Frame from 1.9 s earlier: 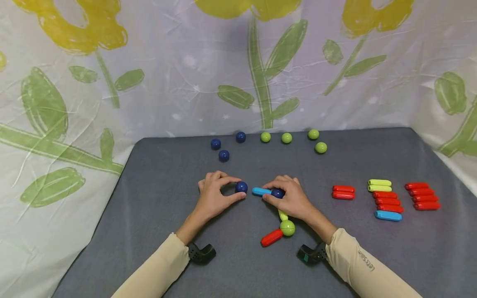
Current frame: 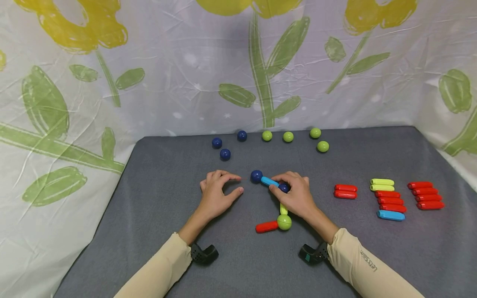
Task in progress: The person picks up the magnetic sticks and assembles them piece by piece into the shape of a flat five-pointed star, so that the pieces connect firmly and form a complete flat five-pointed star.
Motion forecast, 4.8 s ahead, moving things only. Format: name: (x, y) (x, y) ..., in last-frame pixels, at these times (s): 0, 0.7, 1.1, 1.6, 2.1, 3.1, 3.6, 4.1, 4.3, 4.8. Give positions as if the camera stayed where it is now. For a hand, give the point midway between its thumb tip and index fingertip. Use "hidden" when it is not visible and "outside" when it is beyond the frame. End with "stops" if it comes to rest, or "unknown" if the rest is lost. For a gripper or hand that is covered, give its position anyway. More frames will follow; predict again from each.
magnetic stick and ball assembly: (284, 210) (283, 208) (284, 209) (282, 216) (283, 211) (288, 198) (290, 218) (291, 222) (295, 227) (309, 253)
dark blue magnetic ball: (256, 176) (259, 173) (260, 173) (258, 173) (264, 169) (267, 168) (267, 181) (265, 187) (263, 195) (260, 232)
dark blue magnetic ball: (225, 155) (225, 155) (226, 164) (232, 184) (249, 205) (250, 210) (253, 220) (253, 223) (257, 233) (278, 283)
left hand: (237, 183) (222, 153) (223, 163) (229, 185) (245, 204) (246, 211) (249, 220) (247, 202) (255, 188) (295, 174)
right hand: (264, 183) (266, 181) (265, 180) (257, 220) (260, 217) (278, 183) (273, 189) (271, 196) (271, 202) (270, 231)

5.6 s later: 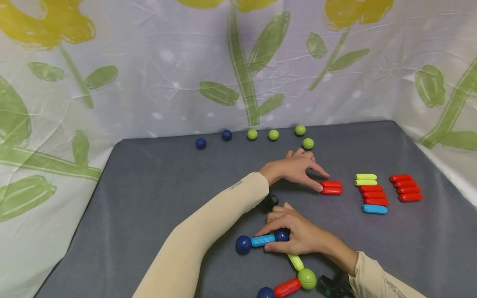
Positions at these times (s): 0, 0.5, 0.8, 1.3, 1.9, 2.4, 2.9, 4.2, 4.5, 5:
magnetic stick and ball assembly: (296, 262) (296, 261) (296, 261) (294, 261) (287, 240) (274, 220) (275, 216) (239, 215) (221, 214) (215, 216)
dark blue magnetic ball: (244, 244) (244, 244) (244, 244) (243, 244) (251, 207) (248, 187) (257, 180) (259, 188) (256, 202) (252, 210)
dark blue magnetic ball: (266, 293) (266, 293) (266, 293) (266, 293) (248, 253) (236, 224) (238, 212) (230, 181) stops
red magnetic stick: (332, 184) (330, 185) (323, 183) (304, 181) (237, 185) (232, 192) (242, 182) (249, 177) (254, 187) (254, 194)
left hand: (318, 184) (323, 187) (316, 184) (296, 181) (233, 186) (227, 194) (227, 192) (222, 190) (219, 183) (220, 182)
right hand: (255, 242) (255, 241) (255, 242) (254, 241) (258, 214) (254, 195) (260, 188) (251, 189) (249, 201) (250, 203)

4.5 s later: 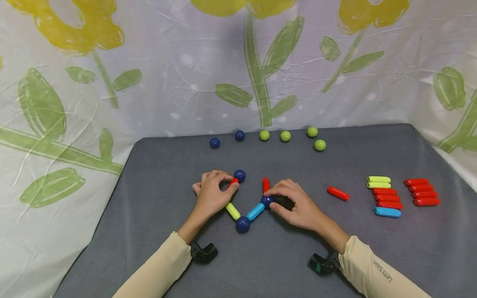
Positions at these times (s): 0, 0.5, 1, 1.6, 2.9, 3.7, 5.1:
dark blue magnetic ball: (268, 200) (263, 208) (264, 211) (265, 215) stops
dark blue magnetic ball: (239, 175) (242, 176) (245, 178) (249, 180) stops
red magnetic stick: (266, 185) (266, 192) (267, 195) (270, 200) stops
red magnetic stick: (338, 194) (338, 194) (338, 194) (338, 194) (299, 188) (265, 183) (264, 183)
lime green magnetic ball: (320, 145) (320, 145) (320, 145) (320, 145) (320, 145) (320, 145) (305, 150)
right hand: (261, 198) (262, 201) (264, 197) (276, 185) (288, 187) (254, 183) (297, 149)

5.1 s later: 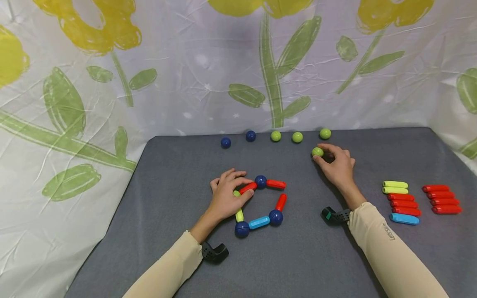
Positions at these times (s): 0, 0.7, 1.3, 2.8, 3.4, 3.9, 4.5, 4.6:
magnetic stick and ball assembly: (239, 215) (246, 216) (246, 230) (248, 234) (251, 231) (254, 234) (258, 223) (258, 223)
dark blue magnetic ball: (276, 217) (280, 208) (283, 216) (283, 215) (282, 209) (281, 208) (279, 193) (279, 193)
dark blue magnetic ball: (261, 181) (254, 177) (249, 188) (240, 190) (237, 188) (240, 190) (235, 188) (235, 188)
red magnetic stick: (281, 202) (281, 193) (280, 200) (278, 200) (274, 192) (273, 191) (268, 183) (267, 183)
red magnetic stick: (276, 185) (268, 176) (264, 186) (256, 184) (250, 180) (254, 185) (248, 180) (248, 180)
lime green magnetic ball: (317, 152) (306, 163) (306, 165) (269, 178) (262, 173) (265, 178) (258, 172) (258, 172)
right hand: (309, 151) (298, 162) (298, 163) (270, 182) (269, 195) (271, 195) (265, 186) (264, 187)

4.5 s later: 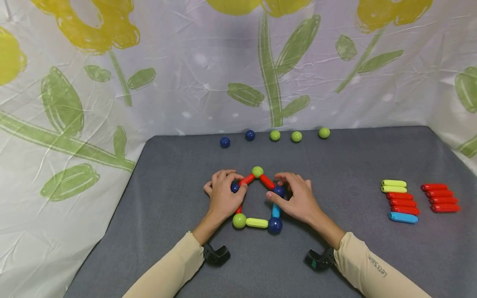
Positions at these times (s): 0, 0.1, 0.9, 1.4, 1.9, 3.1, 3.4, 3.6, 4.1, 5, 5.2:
magnetic stick and ball assembly: (257, 223) (257, 223) (263, 220) (265, 215) (266, 214) (266, 215) (266, 215) (266, 215) (266, 213) (261, 206) (259, 201)
dark blue magnetic ball: (279, 192) (278, 192) (283, 190) (284, 186) (283, 184) (281, 185) (281, 185) (282, 185) (282, 183) (281, 179) (280, 176)
dark blue magnetic ball: (235, 188) (235, 188) (242, 186) (245, 184) (247, 184) (250, 185) (250, 185) (250, 185) (249, 184) (248, 176) (249, 173)
red magnetic stick: (267, 182) (267, 182) (273, 180) (274, 176) (275, 174) (273, 174) (273, 174) (273, 174) (273, 173) (273, 169) (273, 165)
red magnetic stick: (247, 180) (247, 180) (253, 178) (254, 175) (256, 174) (258, 173) (258, 173) (258, 173) (257, 173) (258, 167) (258, 164)
lime green magnetic ball: (257, 171) (257, 171) (264, 170) (264, 166) (265, 164) (266, 163) (266, 163) (266, 163) (265, 162) (267, 158) (267, 154)
left hand: (240, 182) (239, 181) (248, 182) (248, 193) (249, 194) (251, 196) (251, 196) (251, 196) (251, 195) (250, 193) (250, 198)
right hand: (265, 185) (263, 186) (272, 204) (276, 199) (277, 198) unknown

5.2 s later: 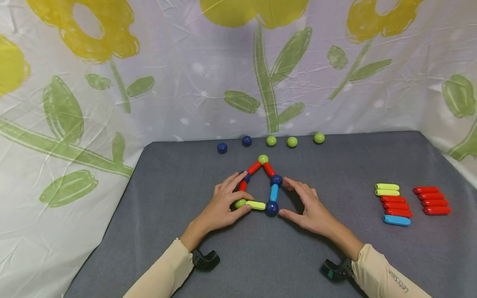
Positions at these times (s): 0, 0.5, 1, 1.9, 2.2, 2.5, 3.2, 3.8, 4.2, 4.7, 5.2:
yellow-green magnetic stick: (387, 186) (387, 186) (387, 186) (385, 186) (381, 185) (374, 183) (326, 188) (296, 203) (286, 209) stops
right hand: (275, 194) (274, 200) (334, 185) (378, 183) (375, 182) (366, 180) (316, 188) (287, 204) (277, 210) (285, 201) (346, 183)

